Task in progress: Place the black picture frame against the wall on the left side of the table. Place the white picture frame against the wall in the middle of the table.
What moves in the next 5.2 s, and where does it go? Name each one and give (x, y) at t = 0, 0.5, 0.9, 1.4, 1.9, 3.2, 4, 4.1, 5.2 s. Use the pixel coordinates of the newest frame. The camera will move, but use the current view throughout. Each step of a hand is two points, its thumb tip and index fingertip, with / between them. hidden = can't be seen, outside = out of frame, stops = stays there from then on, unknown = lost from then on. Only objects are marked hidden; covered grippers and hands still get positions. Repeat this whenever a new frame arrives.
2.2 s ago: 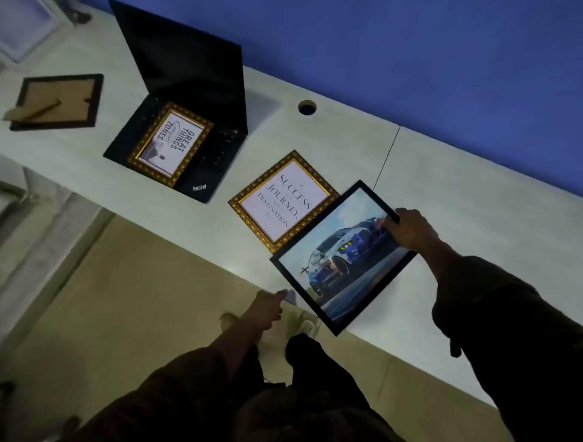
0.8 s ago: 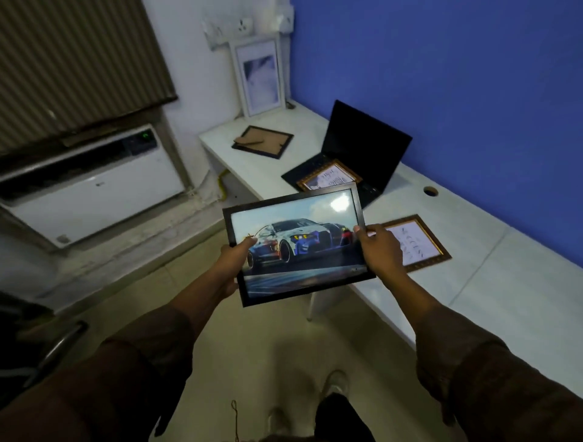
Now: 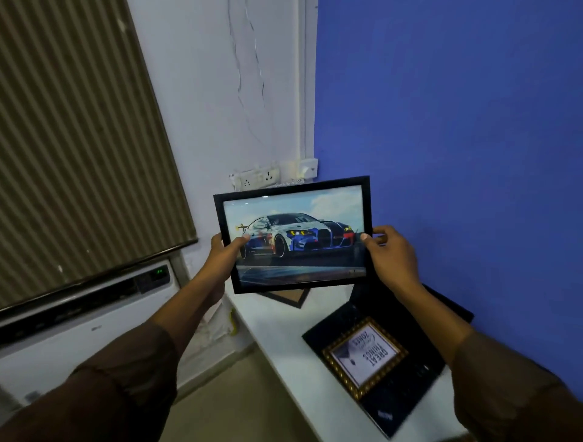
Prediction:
black frame with car picture: (296, 235) (328, 185) (345, 209) (356, 230) (362, 236) (369, 237) stops
white patterned 'Small Steps' frame: (278, 218) (278, 218) (278, 218) (278, 218) (278, 218) (278, 218) (283, 219) (283, 218) (310, 215)
left hand: (246, 232)/(233, 231) (293, 184)/(289, 179) (318, 201)/(318, 197) (335, 218)/(335, 216) (341, 222)/(340, 218) (275, 235)/(267, 238) (269, 235)/(265, 233) (268, 237)/(267, 238) (287, 201)/(286, 202)
right hand: (364, 232)/(371, 232) (376, 193)/(382, 190) (374, 216)/(383, 220) (376, 239)/(384, 245) (375, 246)/(385, 256) (326, 211)/(335, 212) (301, 203)/(306, 201) (299, 202)/(303, 199) (355, 216)/(367, 219)

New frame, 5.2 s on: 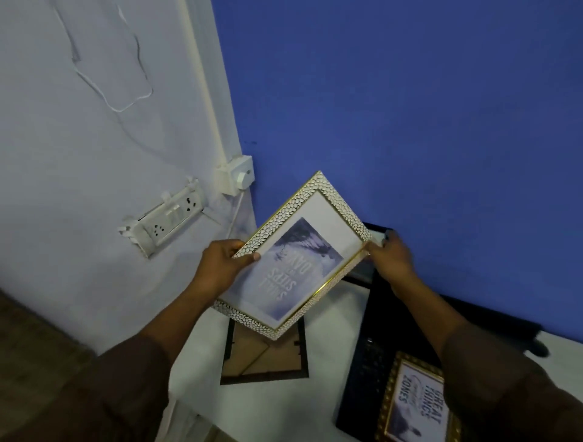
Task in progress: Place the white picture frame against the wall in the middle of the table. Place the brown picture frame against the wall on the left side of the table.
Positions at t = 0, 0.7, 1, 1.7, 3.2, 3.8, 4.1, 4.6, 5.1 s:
white patterned 'Small Steps' frame: (291, 257) (363, 365) (421, 413) outside outside outside stops
left hand: (258, 255)/(255, 256) (361, 337)/(354, 311) (396, 401)/(414, 351) outside/(549, 363) outside/(564, 293) outside/(557, 393) outside outside outside
right hand: (364, 243)/(374, 239) (389, 338)/(398, 327) (463, 395)/(477, 395) outside outside outside outside outside outside

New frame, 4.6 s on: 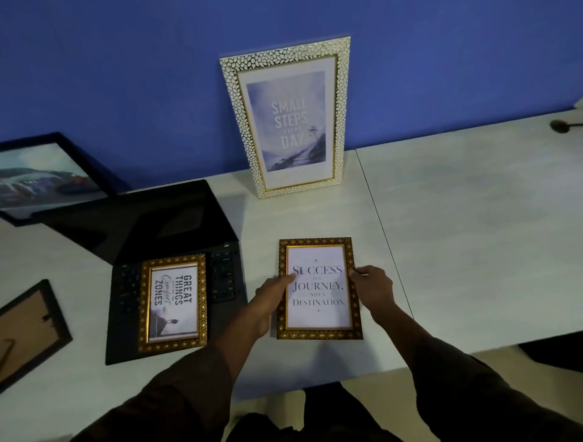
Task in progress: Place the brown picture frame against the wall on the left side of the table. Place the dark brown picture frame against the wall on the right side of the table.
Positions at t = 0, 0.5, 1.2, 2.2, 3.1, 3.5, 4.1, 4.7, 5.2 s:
brown ornate 'Success' frame: (318, 288) (251, 316) outside outside outside outside stops
dark brown 'Stay Focused' frame: (27, 333) (27, 333) (27, 333) (27, 333) (27, 333) (27, 333) (19, 341) outside outside
left hand: (294, 274)/(294, 281) (210, 333)/(213, 325) outside outside outside outside outside outside outside
right hand: (353, 269)/(354, 273) (288, 294)/(288, 294) outside outside outside outside (13, 313)/(26, 318) outside outside

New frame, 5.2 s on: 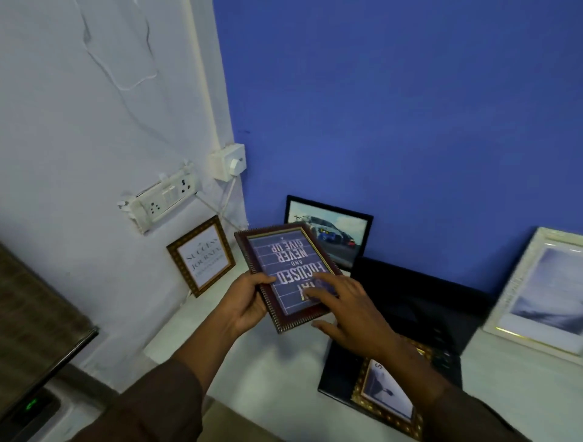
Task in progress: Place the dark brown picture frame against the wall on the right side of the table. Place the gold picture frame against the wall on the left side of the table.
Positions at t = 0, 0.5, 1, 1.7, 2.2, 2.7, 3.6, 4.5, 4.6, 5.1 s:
dark brown 'Stay Focused' frame: (290, 274) (308, 291) (488, 332) outside outside outside outside stops
gold 'Great Things' frame: (392, 390) (392, 390) (392, 390) (392, 390) (392, 390) (392, 390) (392, 390) (392, 390) (392, 390) (389, 377)
left hand: (279, 284)/(284, 266) (296, 315)/(299, 289) (386, 307)/(350, 272) (577, 348)/(577, 342) (571, 344)/outside (547, 349)/(558, 369) (512, 357)/(529, 380) (350, 361)/(358, 381) (348, 358)/(355, 377) (382, 358)/(386, 366)
right hand: (314, 323)/(307, 290) (368, 336)/(362, 326) outside/(582, 337) outside outside outside outside (474, 411)/(448, 421) (468, 403)/(443, 414) (436, 388)/(432, 393)

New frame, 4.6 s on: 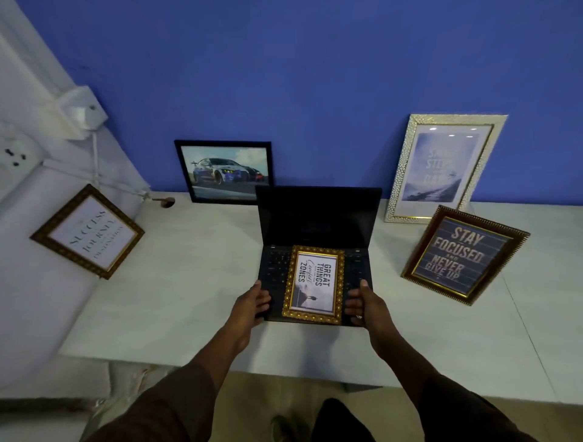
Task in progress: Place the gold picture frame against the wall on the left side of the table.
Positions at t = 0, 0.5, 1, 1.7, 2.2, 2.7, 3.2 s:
gold 'Great Things' frame: (314, 284) (314, 286) (303, 291) (225, 273) (184, 244) (178, 241) (181, 249)
left hand: (261, 285)/(273, 297) (295, 273)/(300, 279) (280, 275)/(292, 285) (155, 261)/(196, 257) (123, 246)/(143, 240) (102, 238)/(146, 240) (113, 232)/(150, 234)
right hand: (363, 285)/(347, 300) (345, 281)/(344, 286) (329, 280)/(324, 274) (237, 234)/(231, 235) (194, 216)/(191, 221) (175, 192)/(170, 201) (177, 202)/(172, 212)

